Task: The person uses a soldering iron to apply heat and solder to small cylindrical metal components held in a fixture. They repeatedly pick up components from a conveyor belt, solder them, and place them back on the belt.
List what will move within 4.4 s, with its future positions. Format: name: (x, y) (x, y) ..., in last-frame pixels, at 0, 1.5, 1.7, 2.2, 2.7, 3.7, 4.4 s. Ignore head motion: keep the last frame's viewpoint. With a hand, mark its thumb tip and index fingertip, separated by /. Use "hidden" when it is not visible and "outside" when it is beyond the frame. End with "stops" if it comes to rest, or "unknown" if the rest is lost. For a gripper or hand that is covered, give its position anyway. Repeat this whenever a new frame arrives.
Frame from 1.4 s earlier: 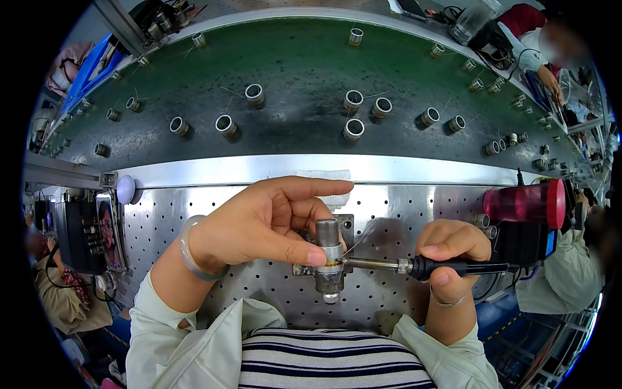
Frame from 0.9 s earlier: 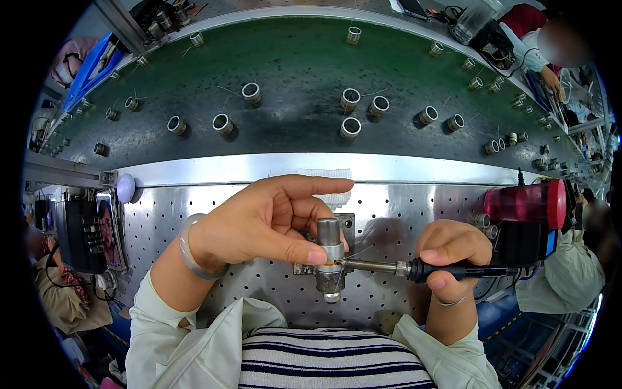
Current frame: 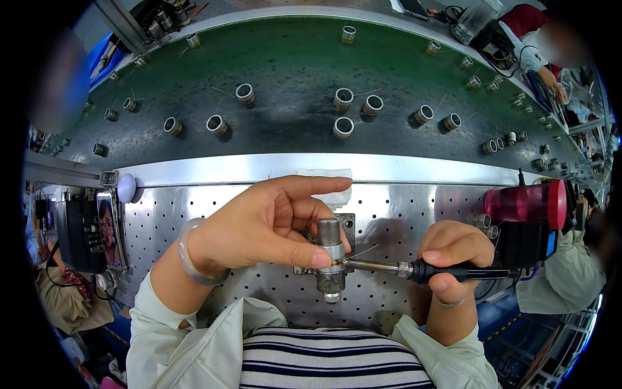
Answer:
black-handled soldering iron: (428, 271) (448, 238) (450, 240) (445, 251) (438, 264) (433, 275) (436, 277)
metal cylinder with wire leads: (331, 256) (137, 97) stops
metal cylinder with wire leads: (217, 125) (205, 129) (241, 141) (334, 243) (335, 251) (343, 257) (346, 257)
left hand: (323, 263)/(346, 186) (212, 128)/(199, 111) (251, 153)/(244, 139) (322, 247)/(357, 175) (324, 253)/(358, 181) (333, 275)/(334, 257) (335, 274)/(335, 258)
right hand: (421, 281)/(429, 256) (461, 235)/(454, 225) (461, 236)/(454, 226) (450, 254)/(450, 237) (439, 267)/(443, 250) (427, 280)/(437, 260) (427, 285)/(440, 265)

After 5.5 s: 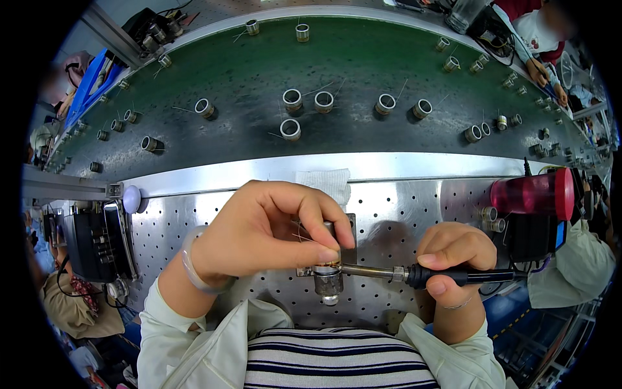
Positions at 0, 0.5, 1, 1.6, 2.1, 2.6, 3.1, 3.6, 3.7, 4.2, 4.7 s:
black-handled soldering iron: (424, 276) (427, 272) (429, 272) (432, 274) (435, 273) (444, 262) (446, 262) (444, 268) (444, 271) (449, 270) (450, 272)
metal cylinder with wire leads: (328, 261) (330, 257) (333, 257) (335, 257) (342, 256) (348, 257) (354, 256) (359, 256) (360, 256) (366, 255) (371, 256)
left hand: (329, 258)/(322, 249) (319, 271)/(314, 257) (323, 278)/(315, 264) (324, 264)/(347, 235) (337, 274)/(367, 198) (333, 265)/(364, 186) (342, 264)/(366, 186) unknown
right hand: (417, 282)/(427, 262) (422, 280)/(431, 257) (423, 284)/(433, 258) (423, 286)/(433, 262) (430, 281)/(440, 259) (446, 269)/(451, 246) (444, 269)/(450, 246) (439, 281)/(449, 256) (438, 283)/(449, 260) stops

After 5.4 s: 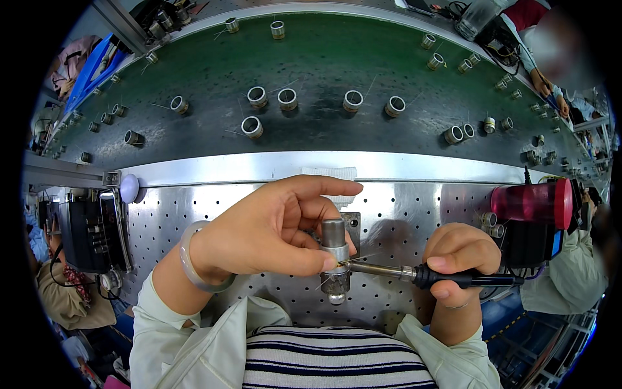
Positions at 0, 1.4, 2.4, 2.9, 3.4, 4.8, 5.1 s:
black-handled soldering iron: (430, 275) (458, 245) (459, 249) (460, 256) (442, 258) (441, 278) (443, 276)
metal cylinder with wire leads: (336, 256) (140, 89) (142, 94) stops
metal cylinder with wire leads: (257, 96) (257, 96) (343, 213) (341, 259) (343, 263) (350, 263) (351, 264)
left hand: (336, 267)/(356, 193) (152, 94)/(146, 84) (330, 224)/(348, 193) (332, 257)/(365, 196) (334, 260)/(365, 219) (333, 282)/(336, 267) (333, 283)/(336, 267)
right hand: (424, 290)/(434, 264) (468, 244)/(465, 229) (469, 246)/(465, 233) (471, 254)/(468, 240) (444, 269)/(448, 248) (440, 286)/(447, 259) (439, 287)/(448, 260)

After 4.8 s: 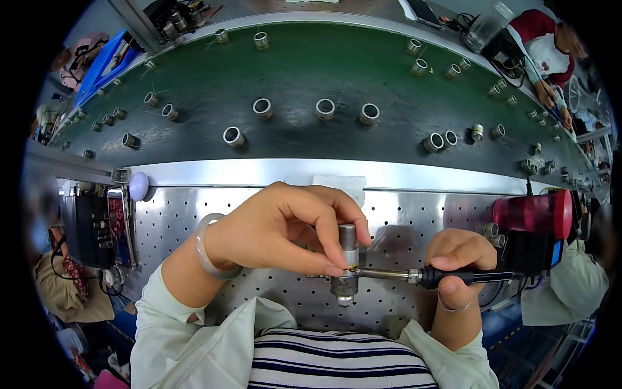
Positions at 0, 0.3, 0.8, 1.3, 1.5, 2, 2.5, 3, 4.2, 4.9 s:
black-handled soldering iron: (433, 277) (435, 276) (438, 278) (440, 278) (442, 277) (460, 267) (453, 269) (453, 271) (462, 269) (485, 260)
metal cylinder with wire leads: (348, 260) (347, 261) (349, 262) (351, 261) (352, 260) (356, 262) (361, 262) (367, 261) (388, 256) (397, 255)
left hand: (332, 278)/(335, 263) (332, 279)/(335, 263) (342, 269)/(372, 231) (352, 275)/(385, 211) (354, 269)/(385, 209) (343, 261)/(378, 195) (357, 270)/(384, 196) (367, 268)/(389, 199) (385, 265)/(398, 194) (393, 262)/(407, 196)
right hand: (433, 284)/(439, 259) (431, 286)/(440, 260) (431, 287)/(442, 264) (434, 288)/(445, 267) (436, 287)/(446, 266) (462, 273)/(466, 252) (451, 273)/(459, 253) (449, 281)/(457, 258) (457, 279)/(467, 259) (486, 265)/(488, 245)

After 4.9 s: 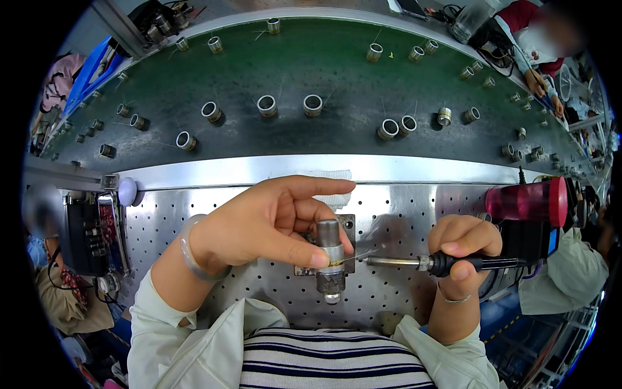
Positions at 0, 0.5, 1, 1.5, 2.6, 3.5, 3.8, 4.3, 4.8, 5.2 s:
black-handled soldering iron: (444, 264) (451, 240) (451, 242) (444, 255) (432, 273) (435, 280) (443, 274) (445, 281) (446, 268) (449, 268)
metal cylinder with wire leads: (330, 257) (146, 86) (148, 98) stops
metal cylinder with wire leads: (211, 111) (211, 111) (231, 115) (329, 244) hidden (344, 260) (346, 258) (349, 260) (354, 258) (358, 257)
left hand: (325, 264)/(353, 191) (157, 92)/(151, 76) (234, 123)/(232, 102) (321, 249)/(344, 216) unknown
right hand: (445, 269)/(449, 246) (463, 239)/(457, 225) (463, 239)/(457, 228) (450, 256)/(451, 240) (427, 283)/(437, 259) (428, 289)/(440, 269) (440, 283)/(451, 261) (437, 292)/(448, 269) (446, 278)/(452, 252) (448, 273)/(455, 254)

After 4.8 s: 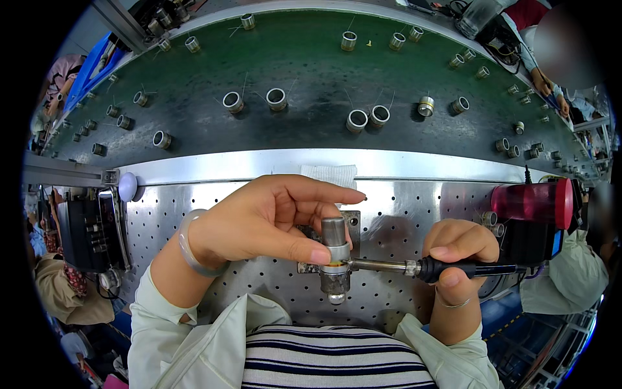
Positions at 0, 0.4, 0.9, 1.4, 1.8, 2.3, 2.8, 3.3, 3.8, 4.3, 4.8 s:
black-handled soldering iron: (432, 268) (436, 269) (436, 274) (442, 273) (461, 265) (467, 242) (460, 231) (468, 235) (454, 266) stops
metal cylinder with wire leads: (336, 255) (340, 254) (344, 255) (349, 255) (350, 253) (155, 81) (156, 95) stops
metal cylinder with wire leads: (232, 102) (232, 102) (232, 102) (232, 102) (232, 102) (232, 102) (211, 103) (365, 219) (367, 255) (372, 251) (372, 252)
left hand: (326, 262)/(355, 195) (329, 263)/(359, 190) (335, 265)/(363, 189) (341, 267)/(366, 188) (354, 263)/(373, 183) (163, 84)/(156, 64) (234, 116)/(230, 91) (348, 215)/(365, 196) (354, 266)/(378, 236) (351, 274)/(356, 254) (354, 280)/(354, 263)
right hand: (432, 279)/(440, 252) (435, 273)/(443, 254) (429, 288)/(440, 263) (434, 287)/(446, 261) (464, 274)/(470, 248) (477, 243)/(472, 226) (465, 226)/(465, 218) (476, 231)/(472, 223) (457, 269)/(462, 249) (446, 280)/(455, 254) (448, 278)/(457, 252)

